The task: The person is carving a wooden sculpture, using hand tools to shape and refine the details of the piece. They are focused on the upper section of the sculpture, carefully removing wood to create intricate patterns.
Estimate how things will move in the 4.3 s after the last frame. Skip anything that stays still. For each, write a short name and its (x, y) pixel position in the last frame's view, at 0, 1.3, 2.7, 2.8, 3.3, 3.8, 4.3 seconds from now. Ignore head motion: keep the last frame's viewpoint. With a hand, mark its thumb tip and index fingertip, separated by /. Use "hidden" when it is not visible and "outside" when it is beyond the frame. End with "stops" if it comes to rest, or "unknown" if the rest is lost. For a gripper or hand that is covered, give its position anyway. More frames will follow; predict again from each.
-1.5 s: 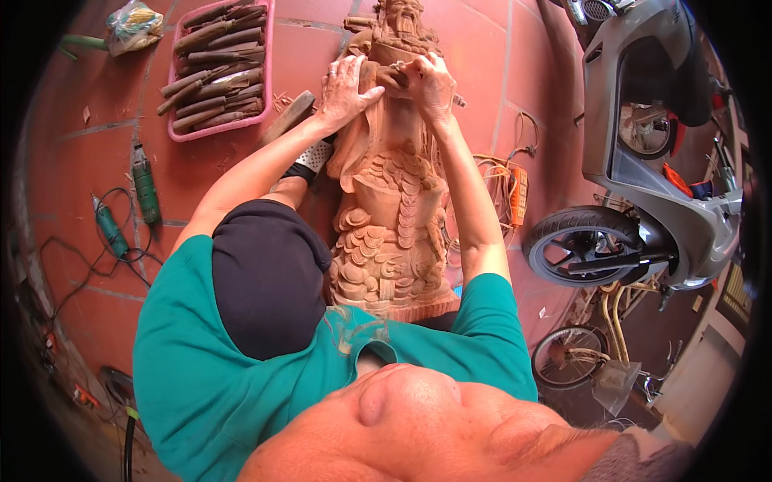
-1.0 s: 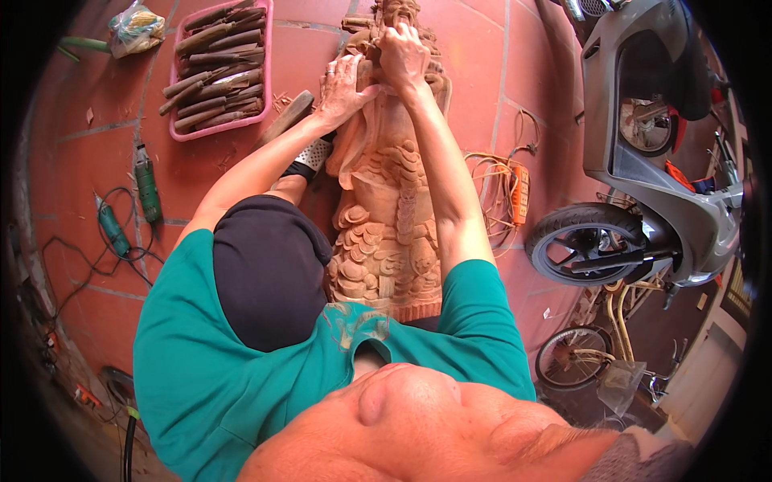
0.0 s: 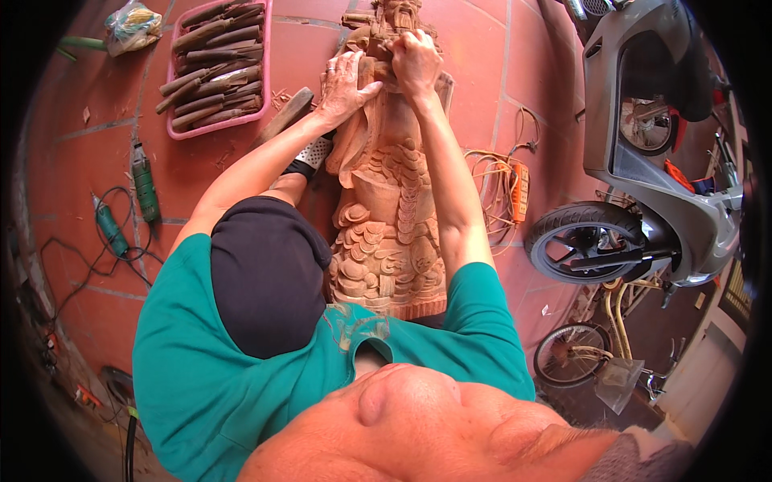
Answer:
wood-handled carving chisel: (403, 43) (430, 62) (428, 96) (430, 94) (403, 65) (415, 69) (432, 85)
right hand: (394, 43)/(399, 45) (414, 40)/(419, 44) (408, 75)/(415, 78) (412, 70)/(417, 75) (383, 69)/(382, 59) (410, 71)/(406, 68) (431, 88)/(425, 80)

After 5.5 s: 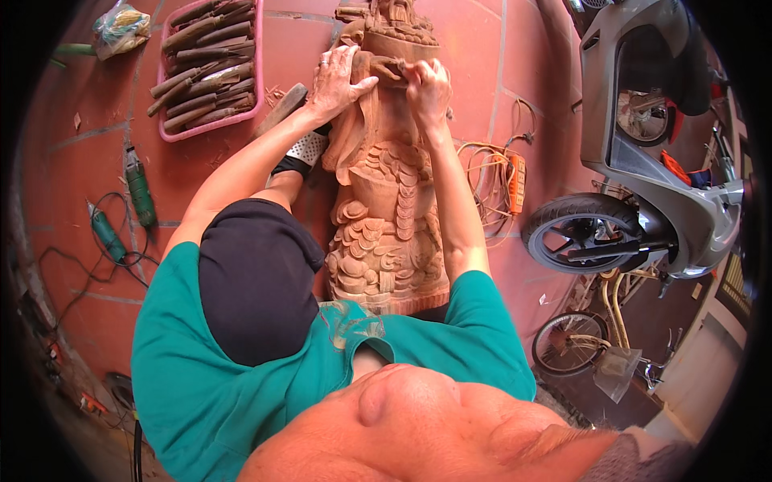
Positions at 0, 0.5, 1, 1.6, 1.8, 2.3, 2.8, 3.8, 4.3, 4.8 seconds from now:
wood-handled carving chisel: (422, 84) (417, 61) (411, 46) (409, 50) (411, 64) (407, 58) (416, 50) (431, 63) (430, 86) (427, 85)
right hand: (405, 68)/(408, 68) (411, 47)/(411, 47) (400, 35)/(405, 37) (393, 40)/(398, 41) (399, 60)/(404, 60) (394, 46)/(398, 47) (403, 38)/(408, 42) (419, 42)/(422, 42) (418, 72)/(418, 68) (404, 73)/(402, 70)

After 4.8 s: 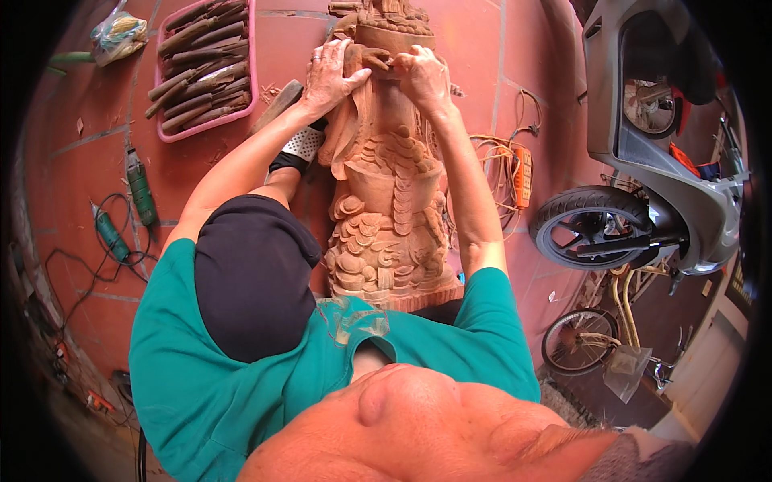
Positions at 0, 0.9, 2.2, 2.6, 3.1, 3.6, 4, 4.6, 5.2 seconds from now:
wood-handled carving chisel: (423, 76) (420, 66) (417, 79) (428, 70) (439, 70) (444, 94) (418, 76) (428, 111) (356, 54)
left hand: (367, 73)/(347, 38) (366, 71)/(346, 37) (368, 73)/(349, 40) (368, 72)/(348, 38) (367, 71)/(347, 37) (367, 72)/(347, 38) (367, 71)/(346, 37) (375, 95)/(377, 73) (355, 71)/(369, 54)
right hand: (399, 65)/(397, 62) (386, 62)/(389, 61) (390, 66)/(389, 60) (403, 67)/(400, 63) (410, 66)/(407, 67) (417, 84)/(416, 83) (398, 64)/(391, 60) (434, 102)/(435, 85) (435, 92)/(442, 84)

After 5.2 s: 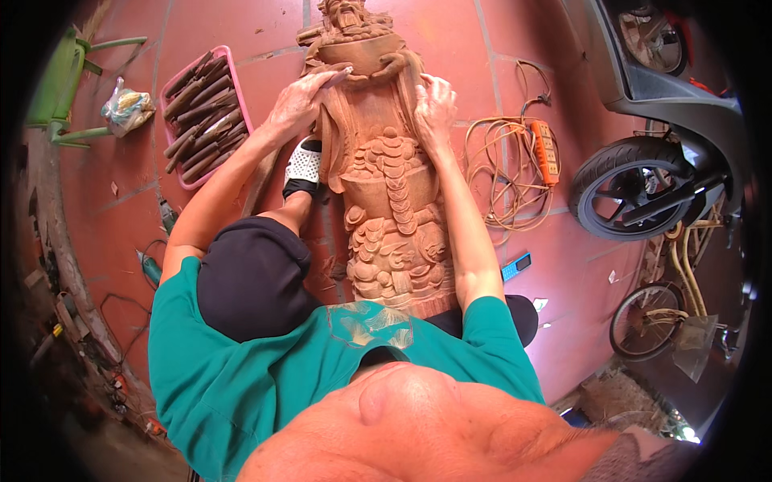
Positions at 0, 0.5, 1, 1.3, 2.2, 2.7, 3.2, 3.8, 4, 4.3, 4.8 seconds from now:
wood-handled carving chisel: (323, 76) (351, 64) (348, 62) (337, 68) (339, 52) (372, 48) (369, 47) (370, 53) (357, 61) (364, 59) (378, 60)
left hand: (327, 92)/(335, 72) (356, 71)/(368, 62) (355, 63)/(367, 58) (338, 69)/(348, 67) (370, 50)/(369, 48) (392, 45)/(388, 43) (389, 46)/(388, 43) (383, 53)/(396, 50) (371, 64)/(387, 60) (373, 63)/(389, 58) (393, 65)/(392, 59)
right hand: (415, 87)/(421, 77) (404, 82)/(415, 71) stops

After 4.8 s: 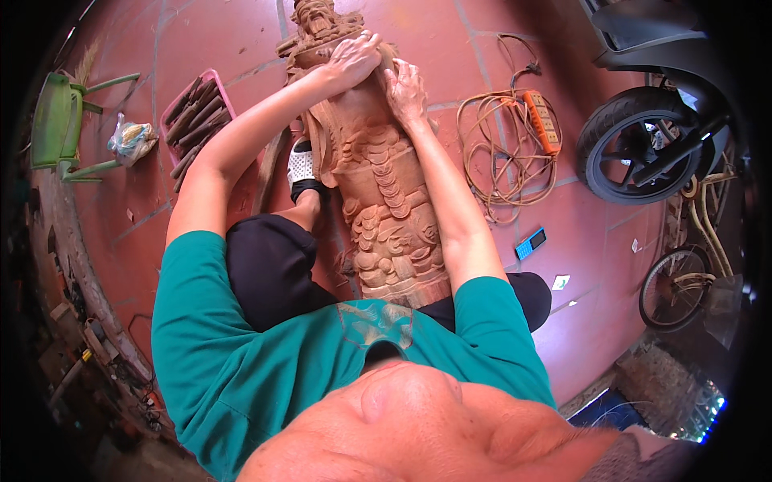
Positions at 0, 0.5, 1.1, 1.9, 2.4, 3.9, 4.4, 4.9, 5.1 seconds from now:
wood-handled carving chisel: (356, 57) (343, 65) (343, 66) (333, 74) (324, 71) (330, 69) (322, 59) (329, 55) (329, 55)
left hand: (370, 59)/(369, 53) (361, 66)/(371, 58) (359, 63)/(372, 56) (347, 73)/(363, 62) (340, 69)/(354, 61) (342, 66)/(343, 66) (347, 50)/(347, 49) (348, 43)/(351, 45) (349, 43)/(350, 45)

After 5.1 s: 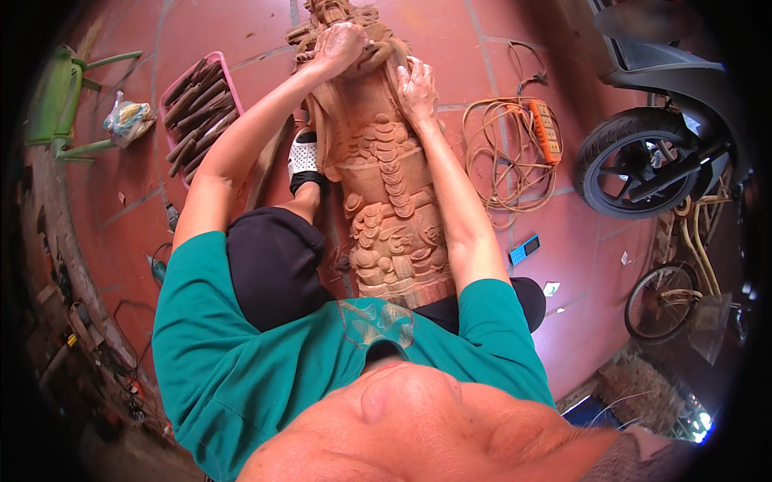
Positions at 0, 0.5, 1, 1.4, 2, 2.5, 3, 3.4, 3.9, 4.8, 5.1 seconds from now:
wood-handled carving chisel: (340, 46) (364, 39) (355, 39) (347, 43) (355, 38) (352, 41) (350, 48) (359, 47) (361, 41) (368, 52) (325, 76)
left hand: (362, 36)/(363, 38) (379, 36)/(376, 34) (376, 37)/(368, 37) (369, 39)/(364, 38) (379, 39)/(379, 35) (373, 38)/(370, 36) (365, 44)/(370, 41) (375, 48)/(376, 46) (375, 41)/(376, 37) (384, 54)/(381, 48) (351, 80)/(358, 73)

